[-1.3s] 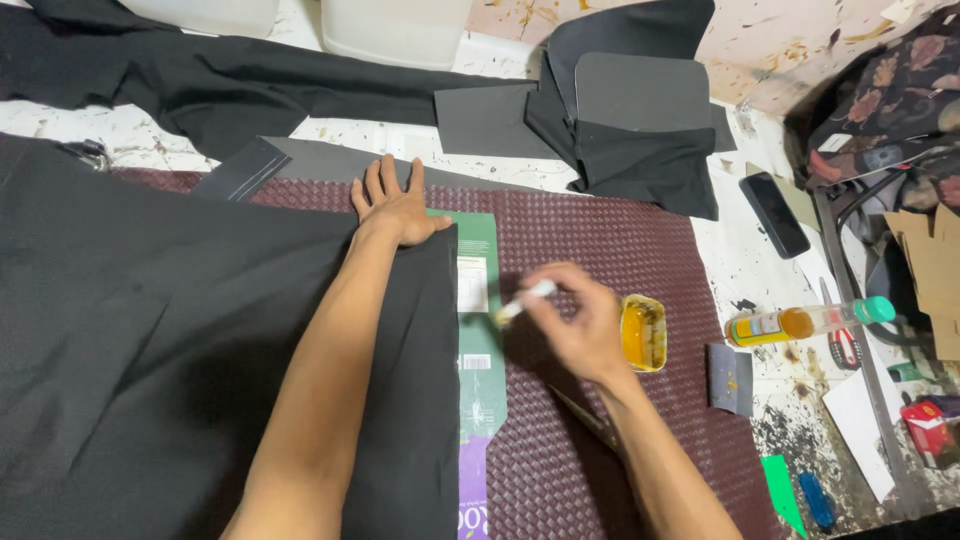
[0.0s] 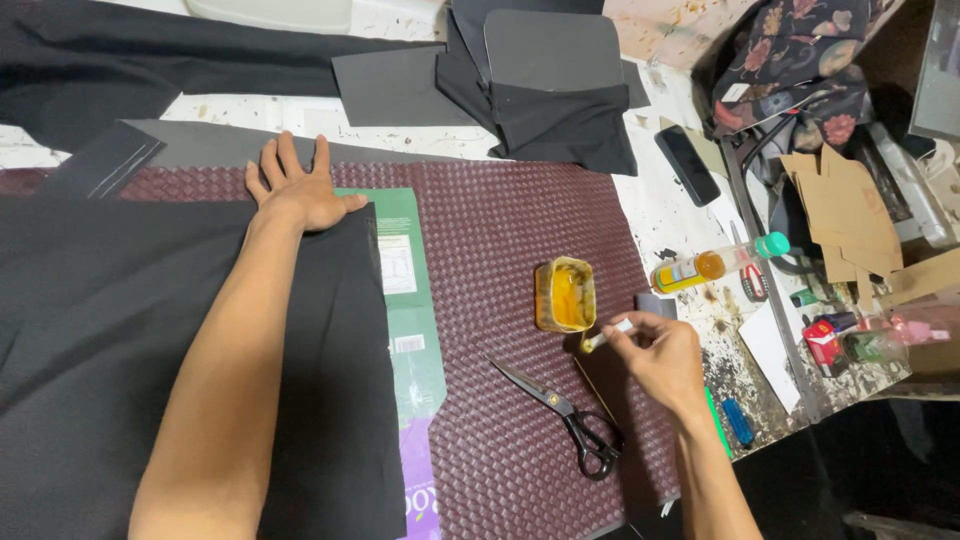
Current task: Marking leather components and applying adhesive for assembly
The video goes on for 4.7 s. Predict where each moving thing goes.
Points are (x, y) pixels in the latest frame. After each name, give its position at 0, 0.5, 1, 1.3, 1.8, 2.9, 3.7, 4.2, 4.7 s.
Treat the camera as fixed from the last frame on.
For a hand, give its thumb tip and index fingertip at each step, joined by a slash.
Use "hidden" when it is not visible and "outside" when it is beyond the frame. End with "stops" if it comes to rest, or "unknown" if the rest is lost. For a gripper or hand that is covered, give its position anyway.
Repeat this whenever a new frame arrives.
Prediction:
small white-handled glue brush: (606, 334) (410, 255) (382, 257) (384, 286) (386, 311) (389, 251) (405, 340) (380, 288) (397, 385)
right hand: (601, 341)/(602, 333) (408, 260)/(414, 241) (380, 257)/(384, 247) (382, 286)/(387, 275) (386, 315)/(387, 299) (390, 256)/(390, 238) (396, 336)/(403, 334) (373, 288)/(382, 276) (389, 385)/(394, 370)

